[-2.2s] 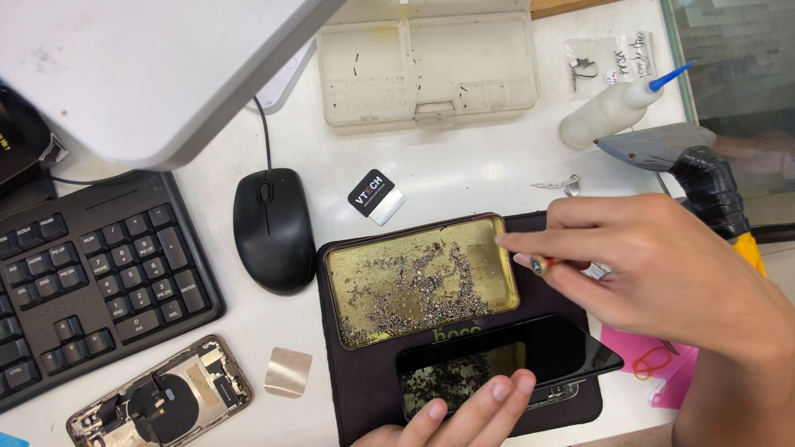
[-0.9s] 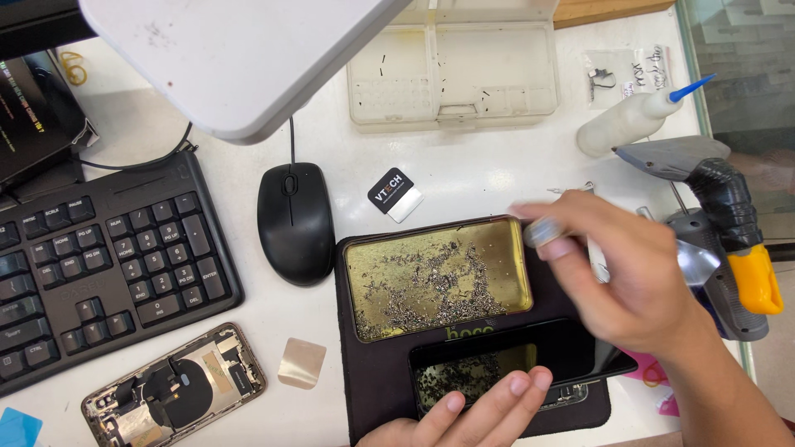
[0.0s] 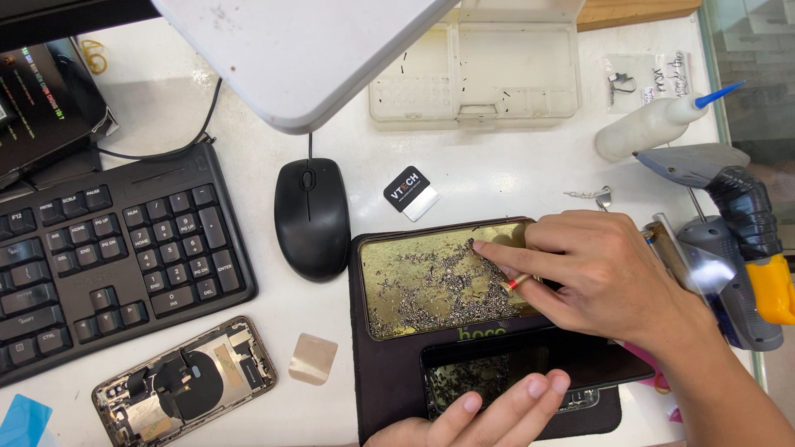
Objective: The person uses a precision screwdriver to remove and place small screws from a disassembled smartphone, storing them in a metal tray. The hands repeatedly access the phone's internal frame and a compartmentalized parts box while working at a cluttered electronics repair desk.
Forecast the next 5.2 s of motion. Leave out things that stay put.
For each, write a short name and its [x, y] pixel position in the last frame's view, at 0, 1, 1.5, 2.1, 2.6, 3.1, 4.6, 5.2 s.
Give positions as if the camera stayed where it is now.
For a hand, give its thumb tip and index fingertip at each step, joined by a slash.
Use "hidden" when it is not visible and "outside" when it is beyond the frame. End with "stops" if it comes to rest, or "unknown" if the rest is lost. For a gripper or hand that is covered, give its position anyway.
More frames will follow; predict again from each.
gold precision screwdriver with red band: [518, 281] [525, 282] [520, 292] [629, 249] [578, 217] [560, 212] outside outside
opened smartphone with black screen: [532, 369] [533, 368] [531, 368] [532, 368] [533, 367] [534, 367] [530, 380] [537, 389]
left hand: [533, 411]/[546, 373] [529, 413]/[542, 375] [521, 404]/[543, 373] [534, 416]/[541, 375] [529, 420]/[538, 372] [532, 426]/[537, 377] [528, 445]/[538, 381] [531, 438]/[520, 393]
right hand: [519, 276]/[480, 249] [527, 279]/[488, 249] [518, 290]/[483, 261] [616, 259]/[572, 239] [558, 224]/[552, 181] [527, 231]/[580, 150] [767, 266]/outside outside/[702, 418]

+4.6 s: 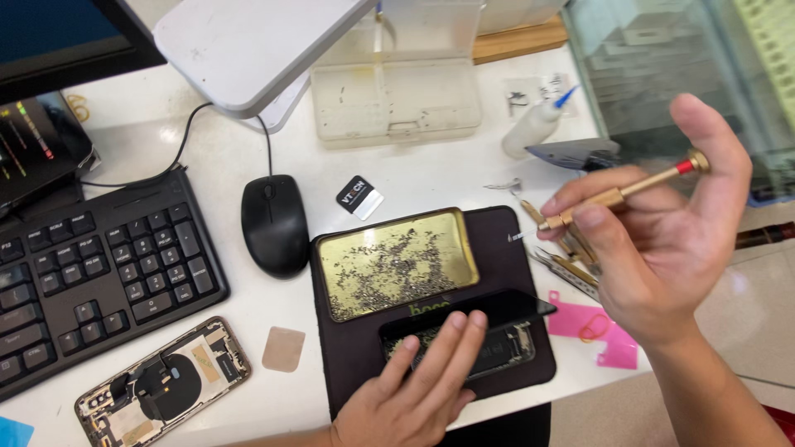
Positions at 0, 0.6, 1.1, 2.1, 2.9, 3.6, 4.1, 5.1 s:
gold precision screwdriver with red band: [619, 195] [546, 384] [540, 374] [580, 374] [531, 361] [531, 361] [532, 363] [615, 353]
left hand: [471, 390]/[469, 329] [473, 383]/[458, 344] [472, 375]/[455, 338] [470, 373]/[455, 345] [469, 371]/[459, 334] [471, 373]/[455, 340] [474, 375]/[455, 340] [469, 363]/[459, 321]
right hand: [591, 202]/[684, 113] [535, 385]/[599, 341] [522, 374]/[577, 333] [570, 377]/[632, 331] [520, 366]/[571, 321] [518, 367]/[570, 322] [521, 367]/[573, 322] [601, 343]/[675, 322]

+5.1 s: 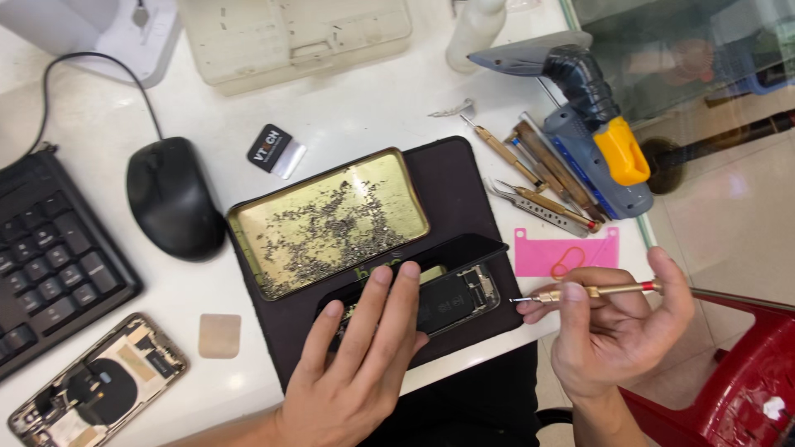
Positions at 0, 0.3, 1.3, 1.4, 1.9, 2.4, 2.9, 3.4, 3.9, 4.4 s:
gold precision screwdriver with red band: [586, 292] [582, 288] [590, 298] [560, 307] [461, 292] [444, 294] [456, 304] stops
left hand: [420, 326]/[403, 282] [420, 329]/[407, 288] [417, 331]/[402, 283] [415, 329]/[401, 278] [409, 332]/[399, 301] [410, 335]/[393, 313] [409, 344]/[398, 313] [411, 339]/[402, 307] [411, 344]/[400, 312] [415, 342]/[407, 302]
right hand: [572, 282]/[654, 250] [564, 281]/[635, 249] [570, 287]/[650, 261] [545, 301]/[621, 267] [451, 301]/[474, 267] [444, 300]/[453, 274] [442, 297]/[414, 296] [428, 302]/[408, 296] [429, 295]/[412, 287] [428, 292]/[409, 286]

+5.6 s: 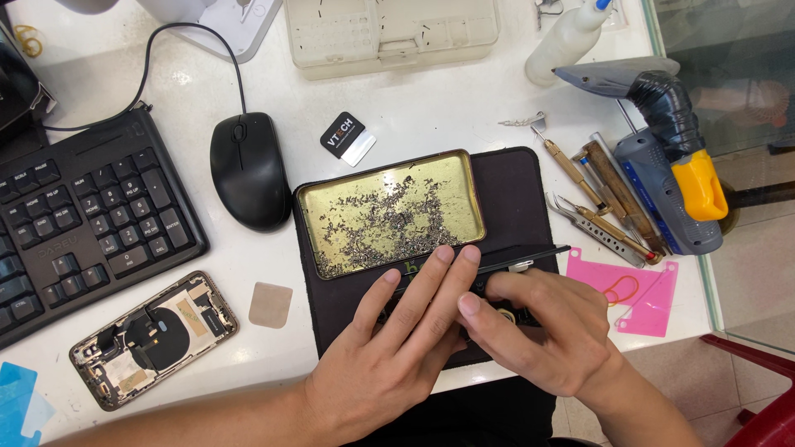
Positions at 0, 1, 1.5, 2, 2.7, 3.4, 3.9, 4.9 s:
gold precision screwdriver with red band: [504, 315] [603, 319] [677, 170] [510, 120] [539, 111] [472, 215] stops
left hand: [466, 341]/[459, 304] [461, 352]/[446, 306] [477, 375]/[474, 321] [468, 343]/[478, 316] [463, 351]/[482, 307] stops
right hand: [466, 311]/[463, 298] [599, 310]/[712, 290] [723, 150]/[731, 102] [499, 127]/[527, 44] [530, 109]/[565, 12] [482, 213]/[435, 194] [493, 216]/[445, 203] [487, 215]/[442, 196]

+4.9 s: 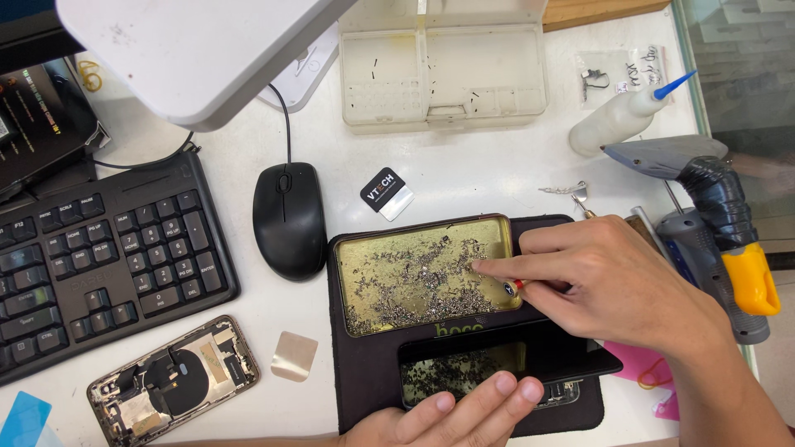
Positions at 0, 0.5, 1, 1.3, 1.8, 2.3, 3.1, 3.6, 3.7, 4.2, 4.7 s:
gold precision screwdriver with red band: [515, 286] [527, 288] [520, 288] [522, 284] [522, 292] [507, 307] [521, 309] [525, 297] [525, 298] [524, 297] [529, 305]
left hand: [500, 437]/[525, 385] [502, 433]/[517, 387] [499, 418]/[515, 385] [502, 419]/[515, 386] [501, 421]/[516, 387] [503, 413]/[517, 390] [500, 406]/[516, 389] stops
right hand: [526, 285]/[480, 261] [538, 289]/[493, 263] [533, 290]/[495, 267] [537, 287]/[498, 259] [534, 293]/[492, 274] [518, 308]/[480, 298] [534, 311]/[492, 302] [534, 300]/[499, 290] [537, 302]/[502, 291] [534, 302]/[495, 289] [536, 308]/[499, 299]

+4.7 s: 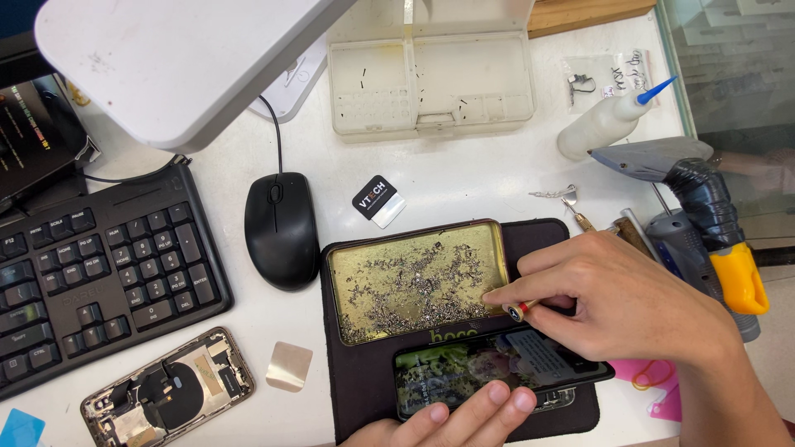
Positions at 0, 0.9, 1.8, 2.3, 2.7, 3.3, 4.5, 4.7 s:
gold precision screwdriver with red band: [522, 309] [540, 253] [515, 264] [615, 235] [454, 286] [447, 284] [450, 294] [451, 291]
left hand: [497, 412]/[509, 393] [497, 428]/[513, 395] [491, 429]/[516, 395] [491, 441]/[514, 393] [476, 437]/[504, 392] [480, 439]/[507, 394] stops
right hand: [528, 312]/[492, 304] [513, 280]/[522, 213] [512, 276]/[541, 241] [585, 263]/[585, 152] [467, 297]/[446, 281] [448, 298]/[437, 281] stops

